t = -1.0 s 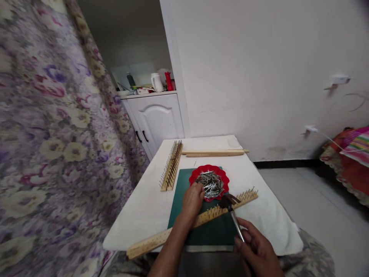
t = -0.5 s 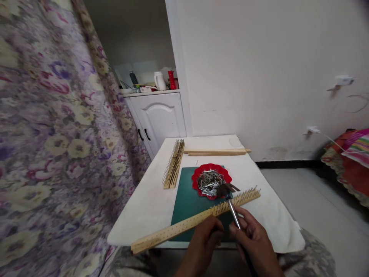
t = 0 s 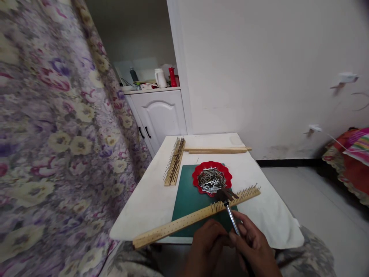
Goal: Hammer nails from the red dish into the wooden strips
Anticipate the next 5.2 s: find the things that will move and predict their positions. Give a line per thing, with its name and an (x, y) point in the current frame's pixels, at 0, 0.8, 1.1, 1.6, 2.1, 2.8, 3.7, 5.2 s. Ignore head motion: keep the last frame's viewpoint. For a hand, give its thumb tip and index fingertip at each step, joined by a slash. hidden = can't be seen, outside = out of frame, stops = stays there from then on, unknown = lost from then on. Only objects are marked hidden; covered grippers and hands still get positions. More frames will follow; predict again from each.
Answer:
claw hammer with steel shaft: (233, 222) (232, 222) (223, 222) (220, 224) (219, 226) (248, 217) (245, 219) (234, 211)
long wooden strip partly studded with nails: (199, 215) (199, 215) (199, 215) (199, 215) (199, 215) (203, 213) (206, 210) (206, 210)
left hand: (224, 236)/(227, 242) (207, 207)/(209, 209) (206, 208)/(208, 211) (206, 209)/(208, 213) (205, 209)/(206, 216) (204, 217)/(205, 210) (215, 180)/(216, 181) (218, 213)/(215, 213)
right hand: (230, 231)/(228, 213) (229, 229)/(226, 214) (221, 230)/(217, 215) (220, 234)/(214, 219) (220, 236)/(214, 219) (247, 223)/(244, 209) (245, 229)/(241, 215) (230, 214)/(230, 202)

